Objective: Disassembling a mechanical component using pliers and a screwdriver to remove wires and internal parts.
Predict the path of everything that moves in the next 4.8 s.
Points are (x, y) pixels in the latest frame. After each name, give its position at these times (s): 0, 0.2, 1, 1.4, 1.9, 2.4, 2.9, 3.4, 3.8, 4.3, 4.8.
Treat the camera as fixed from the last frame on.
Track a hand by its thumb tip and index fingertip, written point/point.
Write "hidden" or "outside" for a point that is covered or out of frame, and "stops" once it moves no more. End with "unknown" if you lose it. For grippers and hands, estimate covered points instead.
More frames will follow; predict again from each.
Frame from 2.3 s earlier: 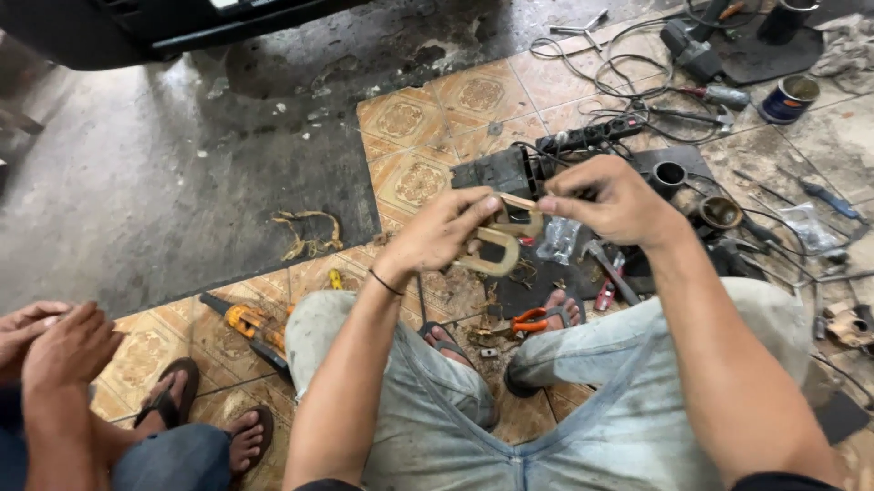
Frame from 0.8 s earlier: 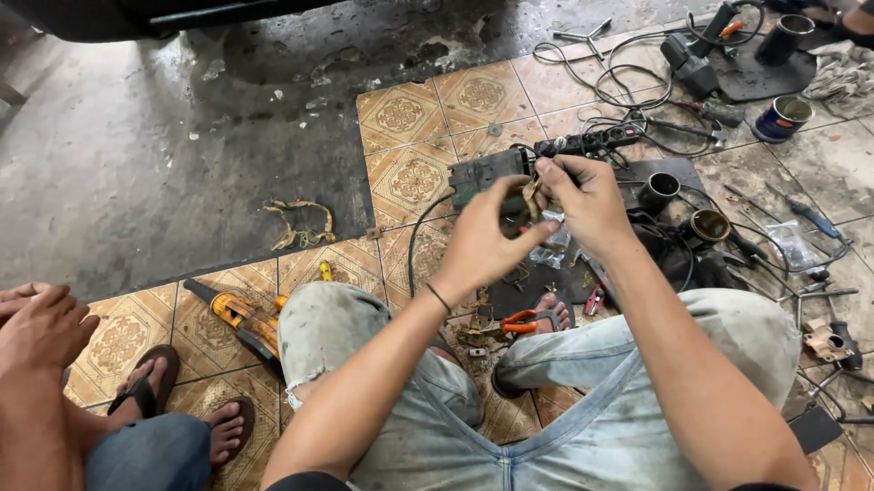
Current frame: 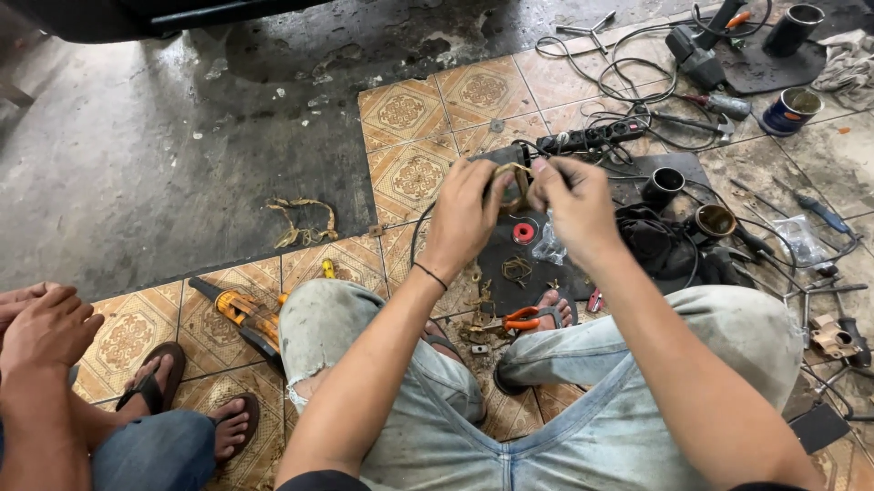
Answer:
tan tape-wrapped motor coils: (512, 188) (506, 181) (512, 205) (509, 209) (506, 215) (501, 221) (499, 221) (494, 218) (520, 207) (520, 216) (522, 216)
left hand: (511, 177)/(503, 178) (505, 170)/(496, 173) (514, 202)/(501, 201) (510, 205)/(499, 204) (504, 195)/(499, 200) (502, 193)/(501, 203) (494, 190)/(500, 203) (485, 188)/(491, 203) (510, 195)/(509, 203) (508, 195)/(511, 205) (512, 198)/(517, 213)
right hand: (537, 158)/(542, 200) (527, 171)/(520, 205) (529, 197)/(532, 200) (525, 196)/(527, 212) (519, 198)/(521, 208) (513, 201)/(514, 209) (511, 195)/(512, 221) (500, 204)/(502, 221) (532, 196)/(529, 186) (534, 206)/(527, 191) (534, 207)/(526, 194)

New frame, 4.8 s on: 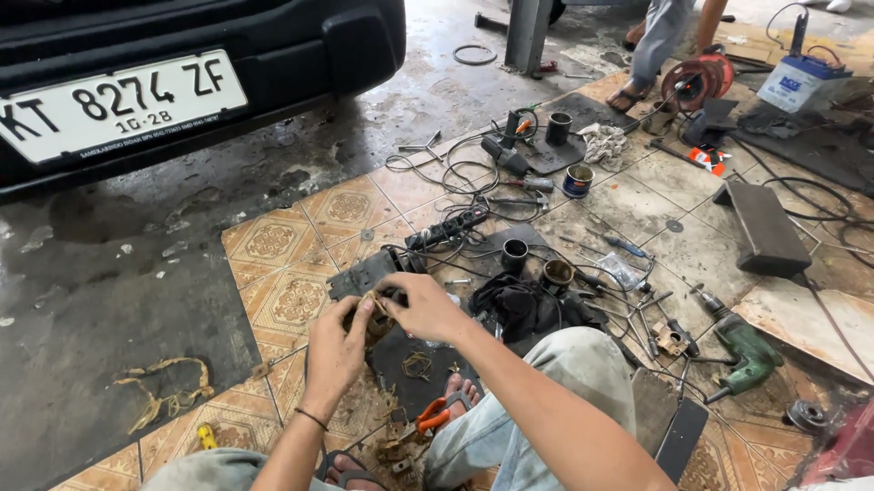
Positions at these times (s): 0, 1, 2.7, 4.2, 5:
tan tape-wrapped motor coils: (377, 314) (371, 331) (387, 352) (401, 351) (404, 354)
left hand: (362, 301)/(373, 311) (370, 316)/(375, 326) (391, 351)/(380, 357) (394, 355)/(383, 366) (394, 358)/(385, 370)
right hand: (384, 303)/(376, 292) (386, 318)/(389, 317) outside (409, 360)/(404, 351) (413, 360)/(408, 354)

